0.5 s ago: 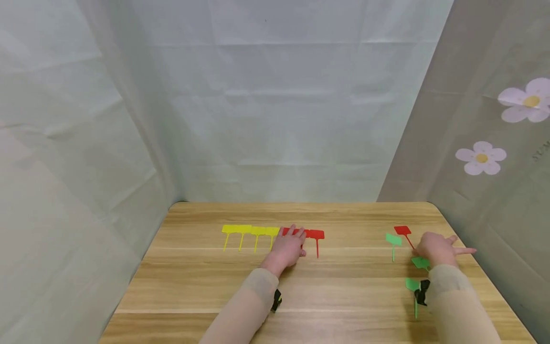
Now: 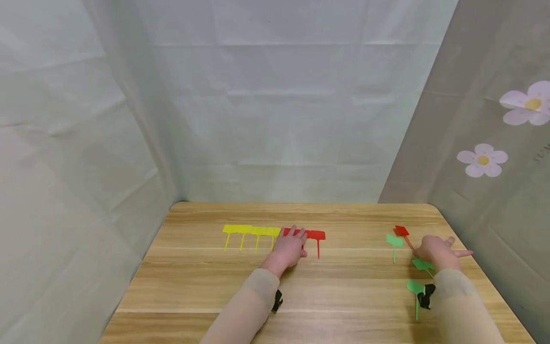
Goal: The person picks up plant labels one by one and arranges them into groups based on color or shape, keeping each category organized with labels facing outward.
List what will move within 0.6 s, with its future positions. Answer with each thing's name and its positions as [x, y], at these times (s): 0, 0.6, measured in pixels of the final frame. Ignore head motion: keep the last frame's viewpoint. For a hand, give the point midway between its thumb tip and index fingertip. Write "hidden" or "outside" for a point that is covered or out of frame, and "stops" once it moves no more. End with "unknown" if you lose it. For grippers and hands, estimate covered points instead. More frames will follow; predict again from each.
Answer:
red plant label: [402, 232] [348, 234]
right hand: [412, 254] [355, 258]

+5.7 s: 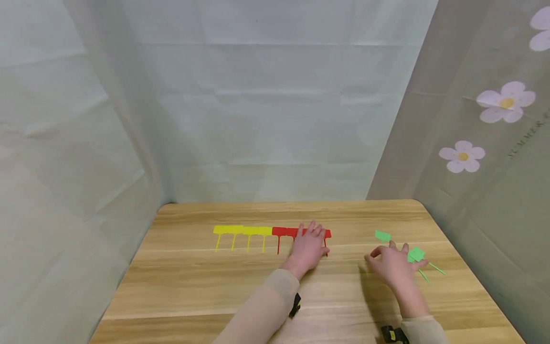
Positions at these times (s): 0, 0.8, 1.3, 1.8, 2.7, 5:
right hand: [359, 258] [373, 251] [379, 237] unknown

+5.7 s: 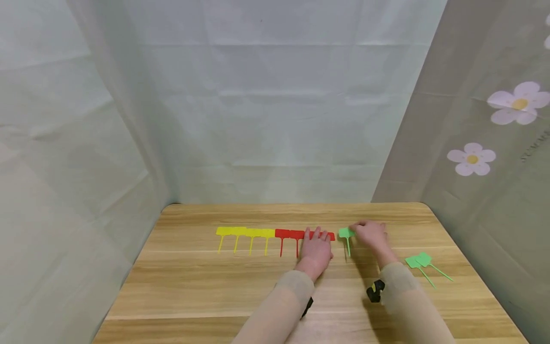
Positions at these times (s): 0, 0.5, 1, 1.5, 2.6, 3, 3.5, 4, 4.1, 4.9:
right hand: [344, 227] [340, 230] [339, 233] [338, 234] [340, 235] [347, 232] [376, 235] [417, 252] [422, 255] [415, 259]

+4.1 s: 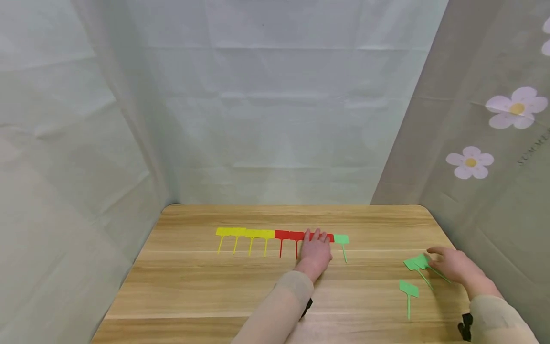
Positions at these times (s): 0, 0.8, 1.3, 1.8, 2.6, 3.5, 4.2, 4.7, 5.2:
green plant label: [423, 262] [423, 262] [423, 261] [422, 259] [422, 260] [423, 259] [399, 249] [382, 242] [359, 238]

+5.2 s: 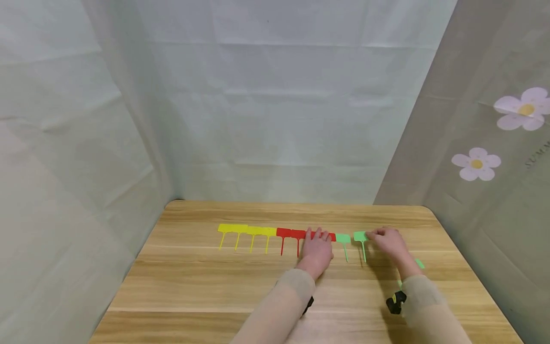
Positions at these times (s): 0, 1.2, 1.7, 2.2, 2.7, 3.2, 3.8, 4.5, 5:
right hand: [360, 237] [358, 239] [359, 239] [353, 242] [353, 240] [355, 238] [365, 238] [399, 249] [404, 252]

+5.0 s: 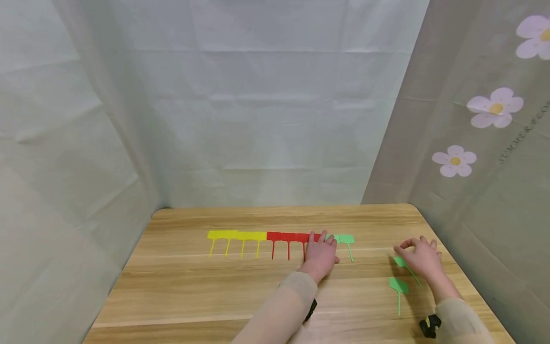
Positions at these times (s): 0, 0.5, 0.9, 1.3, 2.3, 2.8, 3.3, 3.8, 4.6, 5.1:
green plant label: [402, 262] [402, 262] [402, 260] [402, 259] [403, 258] [402, 257] [373, 244] [364, 240] stops
right hand: [391, 249] [399, 256] [393, 261] [394, 265] [399, 260] [402, 257] [375, 243] [364, 239] stops

